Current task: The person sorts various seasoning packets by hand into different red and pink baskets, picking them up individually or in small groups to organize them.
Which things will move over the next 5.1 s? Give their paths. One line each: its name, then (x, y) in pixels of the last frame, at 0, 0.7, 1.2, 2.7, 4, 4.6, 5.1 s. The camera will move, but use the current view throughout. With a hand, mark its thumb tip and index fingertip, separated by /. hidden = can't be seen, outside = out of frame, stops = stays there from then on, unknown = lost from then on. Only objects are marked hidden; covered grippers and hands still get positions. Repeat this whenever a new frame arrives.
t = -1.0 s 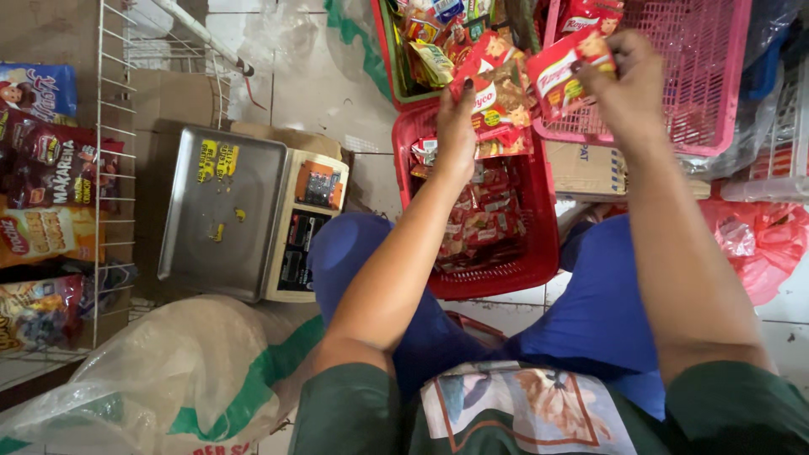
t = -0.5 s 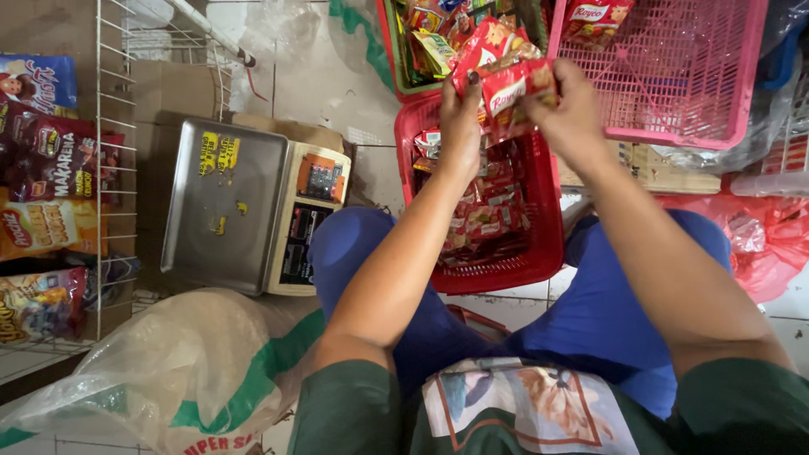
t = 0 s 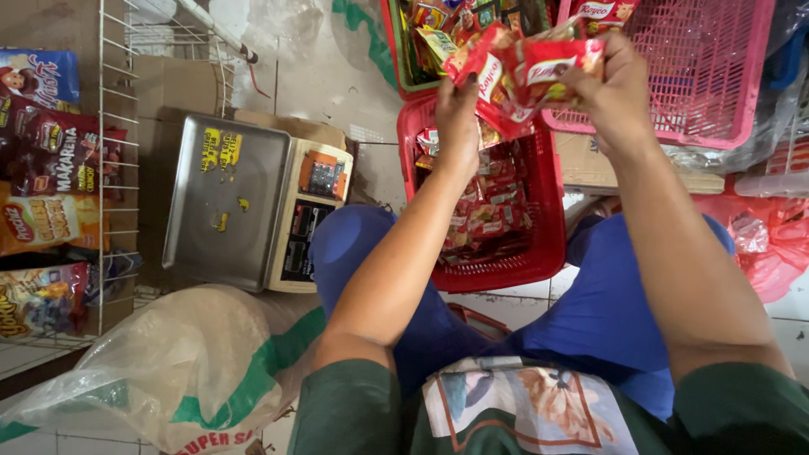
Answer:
bunch of red Royco seasoning packets: (525, 78) (540, 72) (530, 83) (549, 82) (526, 82) (525, 83) (556, 59)
left hand: (477, 81)/(473, 69) (488, 88)/(479, 68) (487, 86)/(481, 72) (506, 98)/(504, 80) (492, 80)/(467, 68) (468, 75)/(491, 64) (478, 83)/(471, 57)
right hand: (560, 74)/(569, 57) (593, 46)/(597, 26) (582, 90)/(576, 70) (600, 65)/(605, 44) (552, 72)/(541, 62) (541, 83)/(543, 66) (610, 30)/(595, 20)

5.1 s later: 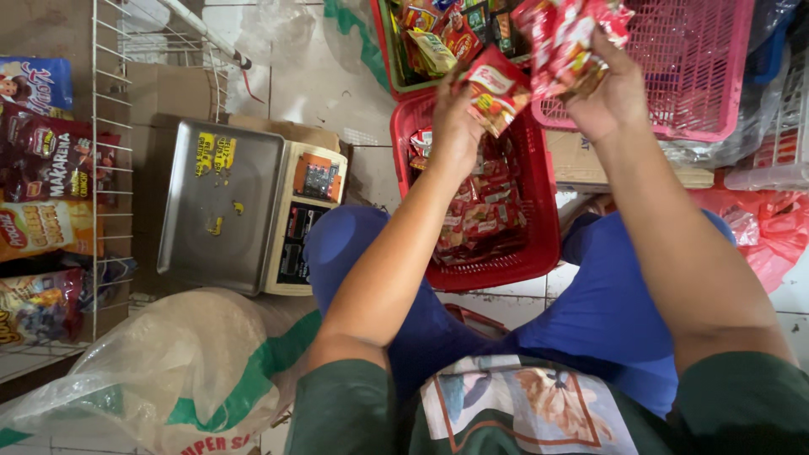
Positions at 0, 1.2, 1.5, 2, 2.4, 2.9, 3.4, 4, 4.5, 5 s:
bunch of red Royco seasoning packets: (546, 61) (507, 95) (507, 113) (508, 88) (521, 99) (518, 109) (515, 115) (526, 112) (511, 100) (534, 112)
left hand: (470, 85)/(464, 60) (481, 70)/(446, 47) (478, 75)/(443, 36) (486, 82)/(502, 80) (495, 92)/(522, 88) (488, 95)/(514, 87) (489, 92)/(508, 85) (538, 116)/(501, 71) (522, 106)/(478, 46) (529, 113)/(503, 56)
right hand: (597, 33)/(582, 23) (512, 97)/(519, 65) (503, 113)/(505, 83) (525, 115)/(534, 54) (489, 161)/(549, 27) (493, 155)/(540, 40) (497, 162)/(551, 36) (564, 91)/(554, 71) (518, 132)/(526, 81) (537, 134)/(535, 100)

